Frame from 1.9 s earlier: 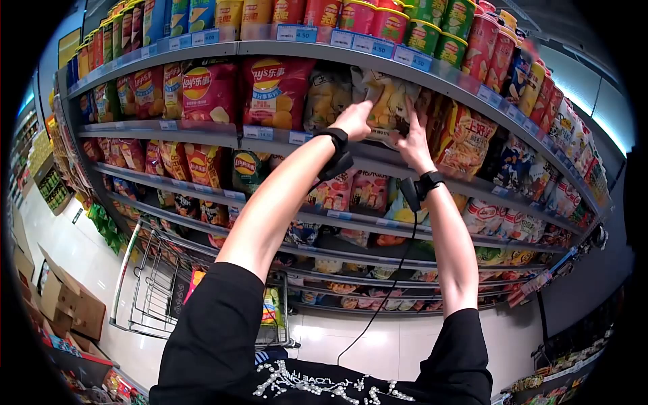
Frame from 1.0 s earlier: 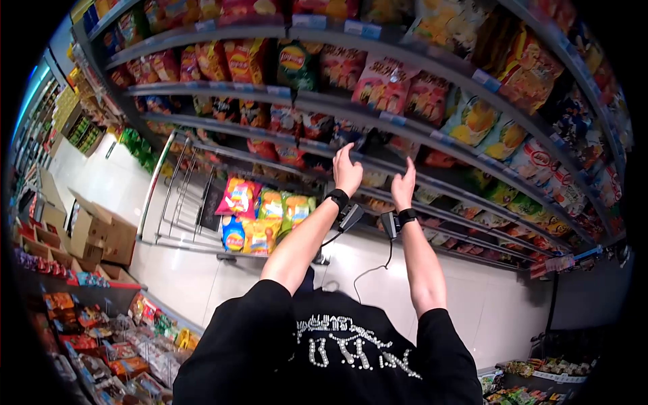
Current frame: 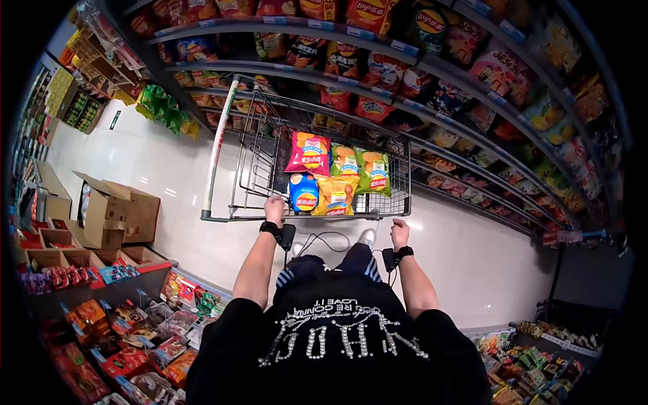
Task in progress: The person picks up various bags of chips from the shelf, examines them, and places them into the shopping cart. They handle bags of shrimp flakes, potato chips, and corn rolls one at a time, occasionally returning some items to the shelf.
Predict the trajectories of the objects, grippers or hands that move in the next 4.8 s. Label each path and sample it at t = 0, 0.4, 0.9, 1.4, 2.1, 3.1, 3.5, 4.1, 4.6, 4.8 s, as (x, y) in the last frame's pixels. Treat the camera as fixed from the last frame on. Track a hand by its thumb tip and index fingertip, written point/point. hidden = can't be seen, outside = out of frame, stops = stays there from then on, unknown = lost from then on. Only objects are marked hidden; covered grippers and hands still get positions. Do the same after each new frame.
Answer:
yellow Lay's chip bag: (336, 196) (336, 196) (319, 191) (310, 187) (255, 132) (237, 149) (231, 150) (233, 152) (243, 129) (239, 71)
left hand: (280, 198)/(281, 191) (262, 183)/(262, 179) (265, 161)/(263, 161) (250, 153)/(251, 158) (239, 136)/(244, 128) (213, 139)/(225, 139) (207, 139)/(219, 138) (208, 141)/(221, 143) (222, 138)/(231, 119) (229, 77)/(222, 54)
right hand: (394, 224)/(392, 217) (362, 201)/(361, 198) (329, 177)/(331, 171) (319, 182)/(323, 176) (268, 150)/(271, 146) (254, 145)/(255, 140) (253, 144)/(250, 141) (256, 144)/(251, 146) (271, 122)/(270, 122) (247, 72)/(289, 50)

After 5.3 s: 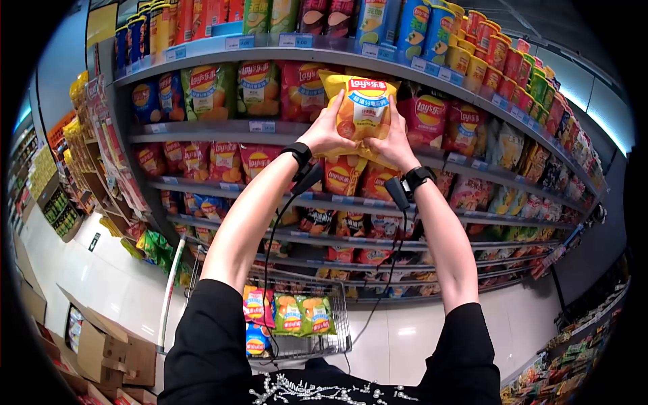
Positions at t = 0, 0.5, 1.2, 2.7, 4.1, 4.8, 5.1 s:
yellow Lay's chip bag: (361, 111) (368, 96) (367, 106) stops
pink Lay's chip bag: (258, 306) (258, 306) (258, 306) (255, 294) (291, 286) (287, 295) (287, 299)
left hand: (351, 136)/(342, 87) (351, 113)/(347, 74) (332, 127)/(333, 103) (248, 294)/(248, 298) (271, 290)/(276, 288) (274, 295)/(278, 289) (265, 290)/(274, 291)
right hand: (370, 138)/(393, 93) (377, 115)/(392, 80) (372, 145)/(386, 123) (312, 325)/(311, 325) (303, 296)/(309, 291) (294, 302)/(301, 297) (301, 303)/(301, 303)

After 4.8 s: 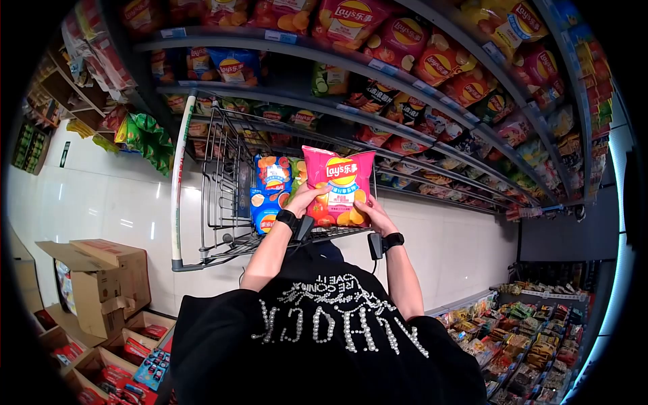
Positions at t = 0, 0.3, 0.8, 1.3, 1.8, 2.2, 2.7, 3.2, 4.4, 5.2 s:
pink Lay's chip bag: (338, 186) (338, 191) (336, 198) (345, 197) (347, 195) (344, 195) (350, 180) (391, 116) outside outside
left hand: (330, 188)/(329, 179) (320, 182)/(325, 182) (317, 187)/(323, 189) (315, 191)/(320, 185) (315, 190)/(323, 187) (313, 189)/(321, 186) (319, 175)/(325, 174) (379, 144)/(379, 106) outside outside
right hand: (356, 199)/(356, 191) (360, 199)/(353, 197) (362, 205)/(354, 204) (371, 205)/(363, 205) (374, 206)/(364, 203) (372, 203)/(362, 202) (384, 186)/(372, 187) (411, 132)/(402, 134) (475, 10)/outside (468, 33)/(478, 13)

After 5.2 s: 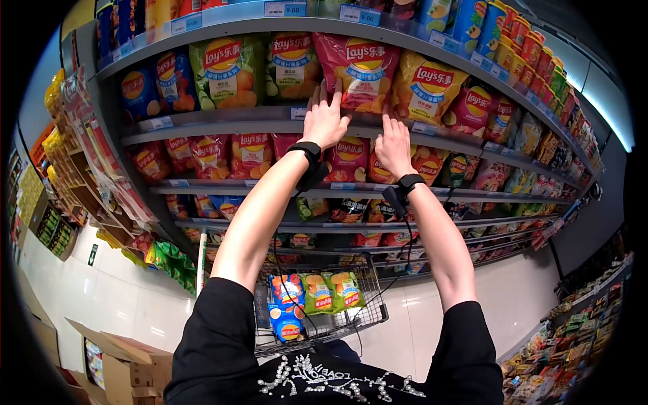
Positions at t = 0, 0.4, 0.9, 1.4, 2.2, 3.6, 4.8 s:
green Lay's chip bag: (346, 291) (346, 291) (346, 291) (346, 291) (342, 285) (273, 300) (265, 295)
left hand: (347, 113)/(334, 87) (332, 123)/(330, 92) (297, 286)/(291, 277) (265, 317)/(264, 309) (250, 310)/(243, 308) (258, 315)/(261, 308) (229, 313)/(233, 306)
right hand: (386, 133)/(387, 109) (386, 144)/(387, 120) (360, 288)/(358, 279) (345, 304)/(343, 303) (342, 290)/(337, 296) (293, 289)/(292, 281) (285, 274)/(281, 272)

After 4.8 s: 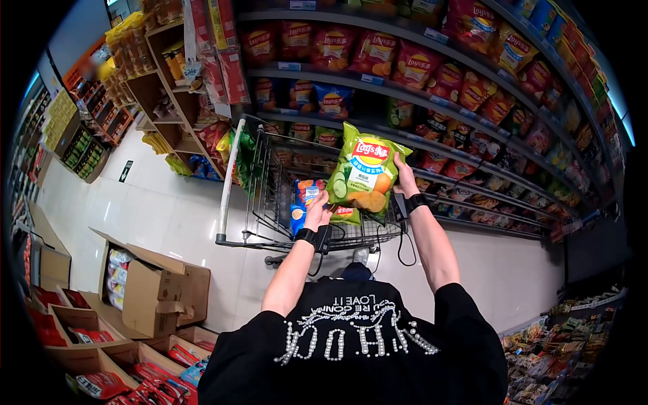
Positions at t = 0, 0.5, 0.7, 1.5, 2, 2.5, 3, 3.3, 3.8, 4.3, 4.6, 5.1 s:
green Lay's chip bag: (368, 172) (365, 180) (363, 177) outside stops
left hand: (324, 190)/(326, 185) (330, 196)/(327, 197) (343, 193)/(334, 172) (414, 19)/outside (409, 7)/outside (398, 17)/(400, 0) (329, 199)/(329, 197) (328, 217)/(327, 212) (317, 211)/(315, 213) (316, 215)/(314, 217) (319, 204)/(308, 207) (334, 195)/(330, 191)
right hand: (396, 151)/(387, 152) (393, 152)/(384, 156) (390, 154)/(381, 158) (429, 25)/(445, 0) (436, 17)/outside (434, 38)/(440, 18) (383, 212)/(382, 204) (375, 217)/(372, 215) (343, 205)/(339, 217) (351, 201)/(350, 206) (364, 205)/(365, 203) (367, 189)/(366, 185)

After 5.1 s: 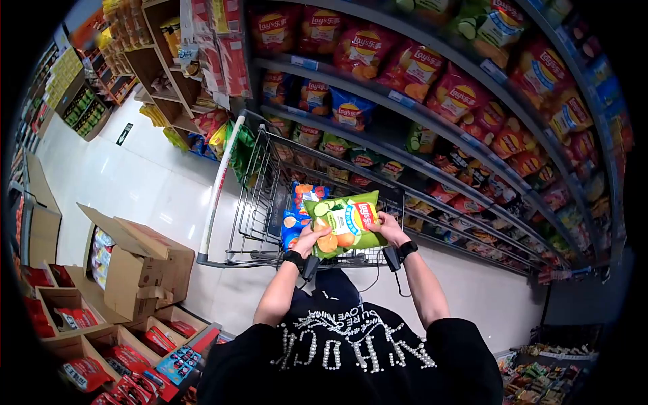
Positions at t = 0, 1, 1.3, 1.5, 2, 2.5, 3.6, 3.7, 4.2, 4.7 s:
green Lay's chip bag: (344, 223) (352, 233) (352, 234) (351, 237) (355, 243) (340, 250) (350, 224) (351, 224) (360, 194) (425, 30)
left hand: (330, 227)/(327, 218) (311, 241)/(313, 235) (313, 246)/(314, 237) (313, 248)/(315, 238) (328, 267)/(327, 256) (328, 261)/(327, 249) (325, 223)/(330, 222) (324, 223)/(329, 222) (338, 195)/(327, 181) (410, 54)/outside
right hand: (367, 225)/(368, 217) (375, 226)/(377, 219) (375, 226)/(379, 217) (373, 229)/(379, 221) (374, 235)/(378, 226) (361, 244)/(361, 236) (376, 234)/(370, 228) (375, 234)/(368, 227) (387, 203)/(379, 201) (439, 64)/(482, 33)

